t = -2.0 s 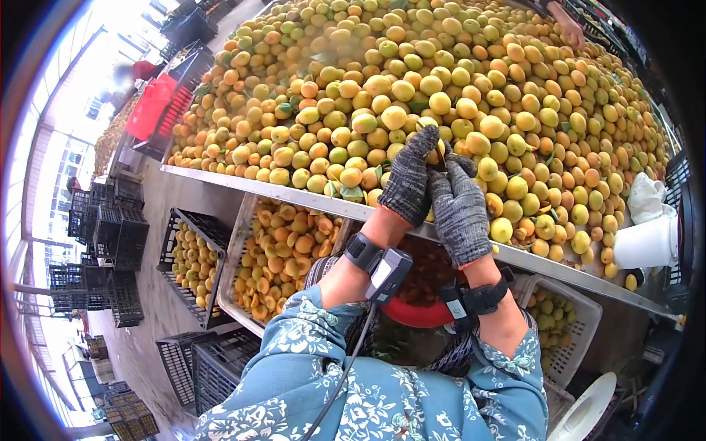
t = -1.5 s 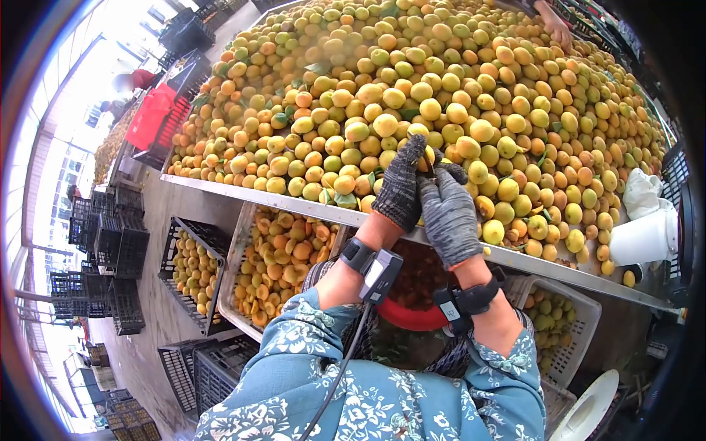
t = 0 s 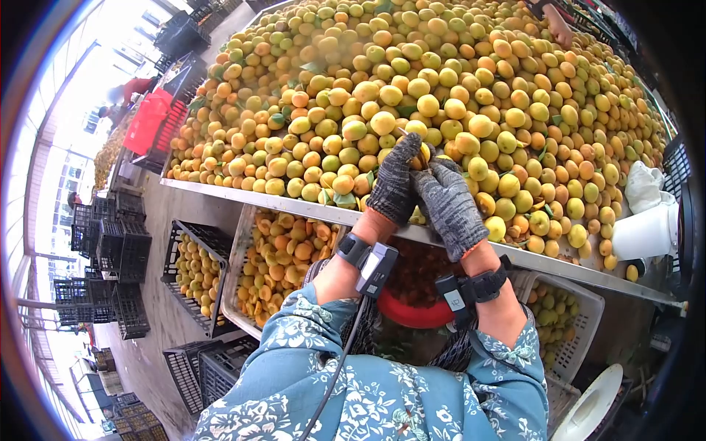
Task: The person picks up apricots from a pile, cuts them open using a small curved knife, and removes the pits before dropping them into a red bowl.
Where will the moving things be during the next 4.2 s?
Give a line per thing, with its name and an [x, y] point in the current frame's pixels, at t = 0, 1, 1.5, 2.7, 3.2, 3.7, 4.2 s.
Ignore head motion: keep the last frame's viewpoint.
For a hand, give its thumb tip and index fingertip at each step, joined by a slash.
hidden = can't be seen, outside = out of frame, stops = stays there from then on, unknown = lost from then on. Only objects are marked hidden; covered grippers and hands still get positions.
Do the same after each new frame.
curved knife with red handle: [424, 165] [477, 157] [463, 164] [518, 162] [505, 159] [464, 175] [483, 165]
yellow apricot: [419, 155] [443, 173] hidden [449, 166] [439, 159] [427, 164] [449, 185]
left hand: [413, 147]/[423, 140] [446, 155]/[463, 145] [456, 188]/[461, 158] [431, 140]/[460, 152] [421, 142]/[449, 148] [433, 173]/[435, 164] [444, 182]/[446, 165]
right hand: [420, 185]/[417, 179] [453, 174]/[449, 163] [446, 177]/[451, 155] [493, 162]/[489, 145] [473, 164]/[475, 148] [433, 184]/[437, 158] [460, 168]/[460, 161]

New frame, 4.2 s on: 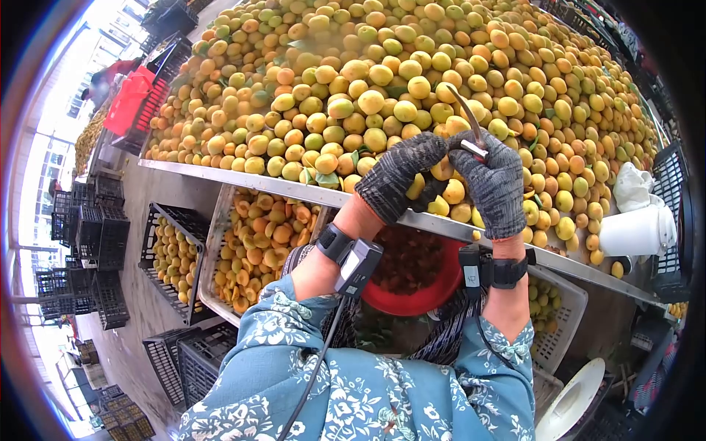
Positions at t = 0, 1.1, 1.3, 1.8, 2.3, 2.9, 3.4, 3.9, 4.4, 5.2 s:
curved knife with red handle: [479, 148] [476, 148] [462, 161] [440, 176] [439, 226] [404, 335] [434, 371] [524, 396] [530, 377] outside
yellow apricot: [441, 166] [425, 145] [421, 143] [410, 158] [408, 232] [385, 341] [411, 386] [527, 407] [524, 401] [485, 440]
left hand: [436, 163]/[439, 146] [433, 153]/[440, 135] [424, 150]/[432, 139] [415, 173]/[421, 157] [418, 251]/[421, 228] [393, 360]/[396, 335] [410, 399]/[422, 374] [521, 420]/[530, 407] [519, 416]/[528, 402] outside/[506, 431]
right hand: [455, 150]/[454, 142] [460, 158]/[467, 145] [447, 167]/[456, 151] [435, 177]/[435, 161] [438, 222]/[440, 213] [406, 333]/[406, 326] [436, 374]/[439, 371] [523, 395]/[530, 392] [527, 376]/[528, 374] outside

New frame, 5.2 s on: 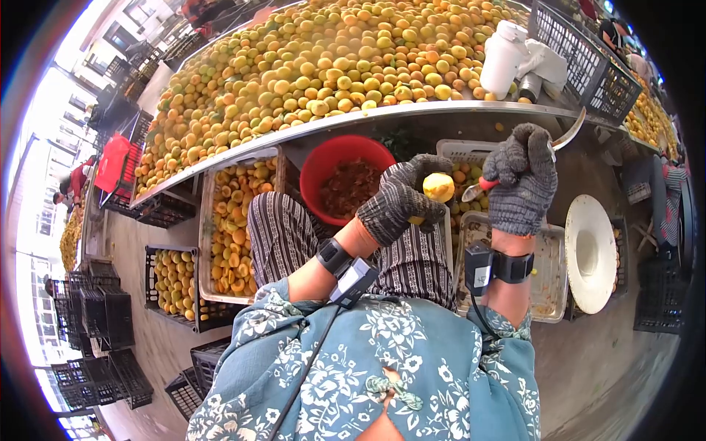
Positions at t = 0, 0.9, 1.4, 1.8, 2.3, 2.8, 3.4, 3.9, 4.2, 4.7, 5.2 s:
curved knife with red handle: [543, 153] [427, 97] [387, 45] [388, 54] [364, 60] [345, 66] [347, 64] [305, 85] [299, 91] stops
yellow apricot: [438, 187] [323, 144] hidden hidden hidden hidden hidden hidden hidden hidden hidden
left hand: [447, 211]/[449, 170] [336, 152]/[328, 136] [301, 92]/[295, 89] [318, 105]/[309, 99] [258, 102]/[259, 108] [247, 125]/[244, 124] [289, 88]/[276, 81] [271, 84]/[273, 75] stops
right hand: [544, 137]/[519, 131] [402, 93]/[405, 103] [369, 43]/[374, 52] [370, 55]/[375, 60] [350, 66]/[354, 69] [330, 72]/[337, 74] [331, 71]/[336, 72] [304, 87]/[303, 93] [299, 94]/[298, 99] stops

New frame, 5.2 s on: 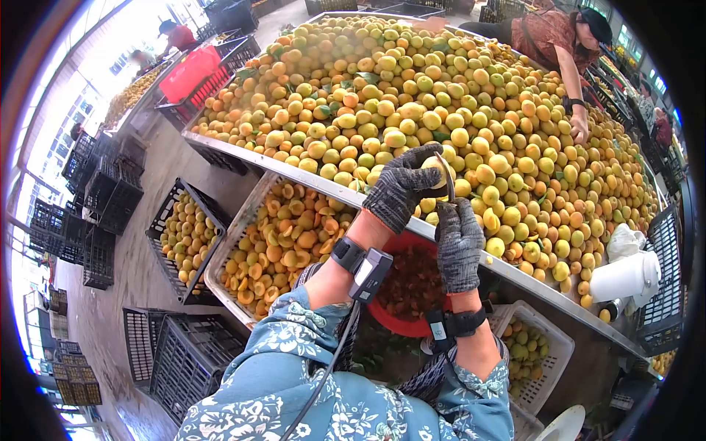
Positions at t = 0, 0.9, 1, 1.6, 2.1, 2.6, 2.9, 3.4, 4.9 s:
curved knife with red handle: [451, 201] [459, 198] [456, 199] [459, 192] [468, 188] [459, 195] [456, 202] [462, 202] [452, 205]
yellow apricot: [436, 171] [455, 188] [449, 184] [455, 187] [457, 180] [446, 170] [441, 171] [454, 186] [440, 177]
left hand: [437, 171]/[441, 152] [454, 173]/[459, 176] [449, 173]/[456, 174] [458, 176]/[458, 176] [458, 175]/[455, 174] [450, 163]/[449, 168] [441, 158]/[442, 165] [454, 176]/[457, 179] [432, 155]/[444, 166]
right hand: [444, 209]/[443, 206] [451, 209]/[450, 203] [448, 210]/[446, 203] [453, 209]/[445, 207] [456, 200]/[449, 196] [456, 205]/[447, 206] [452, 210]/[444, 211] [455, 209]/[451, 205] [444, 212]/[438, 210]

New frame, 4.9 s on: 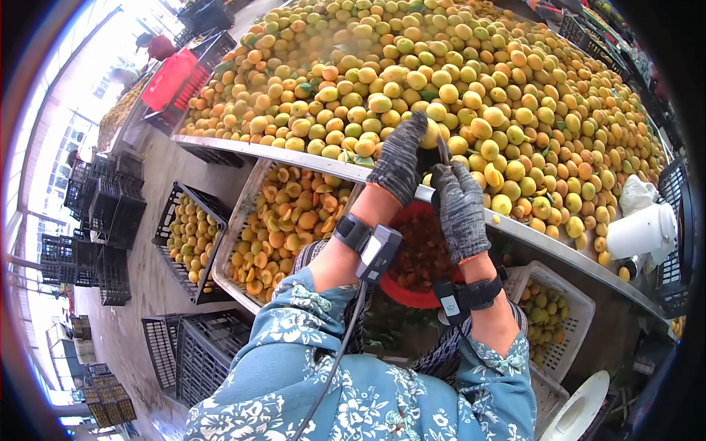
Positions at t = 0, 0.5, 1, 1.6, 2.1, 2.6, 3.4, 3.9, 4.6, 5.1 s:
curved knife with red handle: [446, 162] [447, 160] [449, 155] [498, 155] [564, 152] [573, 160] [577, 171] [565, 163] [558, 158] [559, 149]
yellow apricot: [428, 133] [440, 142] [424, 140] [463, 161] [467, 179] [484, 195] [481, 200] [474, 201] [466, 197] [466, 197]
left hand: [415, 111]/[430, 121] [430, 119]/[446, 133] [416, 119]/[427, 122] [467, 181]/[472, 148] [474, 208]/[473, 165] [494, 221]/[495, 181] [487, 232]/[492, 197] [480, 232]/[486, 196] [464, 217]/[473, 192] [459, 236]/[468, 221]
right hand: [438, 171]/[432, 169] [442, 162]/[446, 158] [448, 160]/[443, 163] [483, 153]/[480, 150] [545, 140]/[542, 151] [546, 142]/[542, 143] [553, 144]/[542, 147] [538, 139]/[532, 141] [539, 136]/[528, 147] [533, 136]/[519, 138]

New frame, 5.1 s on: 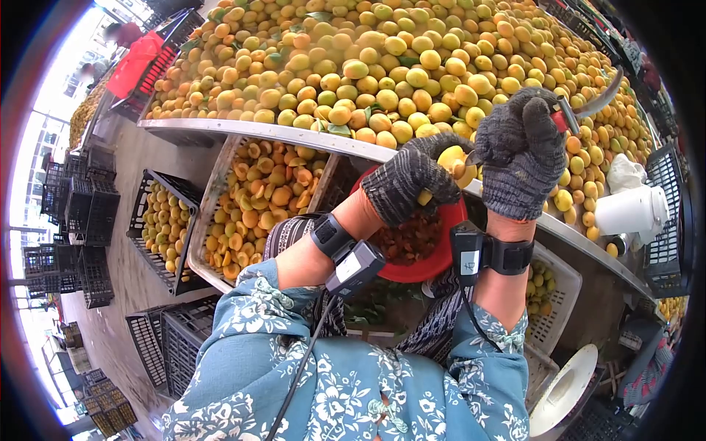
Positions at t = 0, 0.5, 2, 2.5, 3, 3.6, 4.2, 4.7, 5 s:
curved knife with red handle: [566, 118] [566, 125] [570, 140] [577, 154] [561, 146] [515, 129] [501, 128] [470, 149] [494, 134]
yellow apricot: [456, 165] [458, 174] [418, 154] [458, 181] [453, 179] [436, 176] [436, 181] [417, 156] [396, 152]
left hand: [449, 209]/[458, 192] [458, 183]/[469, 159] [438, 186]/[436, 147] [466, 214]/[469, 177] [470, 205]/[473, 172] [460, 202]/[459, 168] [435, 222]/[446, 198] [425, 186]/[436, 163] [415, 186]/[415, 154]
right hand: [537, 101]/[520, 103] [547, 113]/[524, 111] [553, 127]/[528, 124] [556, 141]/[534, 134] [522, 123]/[515, 116] [464, 116]/[473, 115] [487, 115]/[480, 132] [440, 165]/[438, 150] [468, 148]/[457, 145]

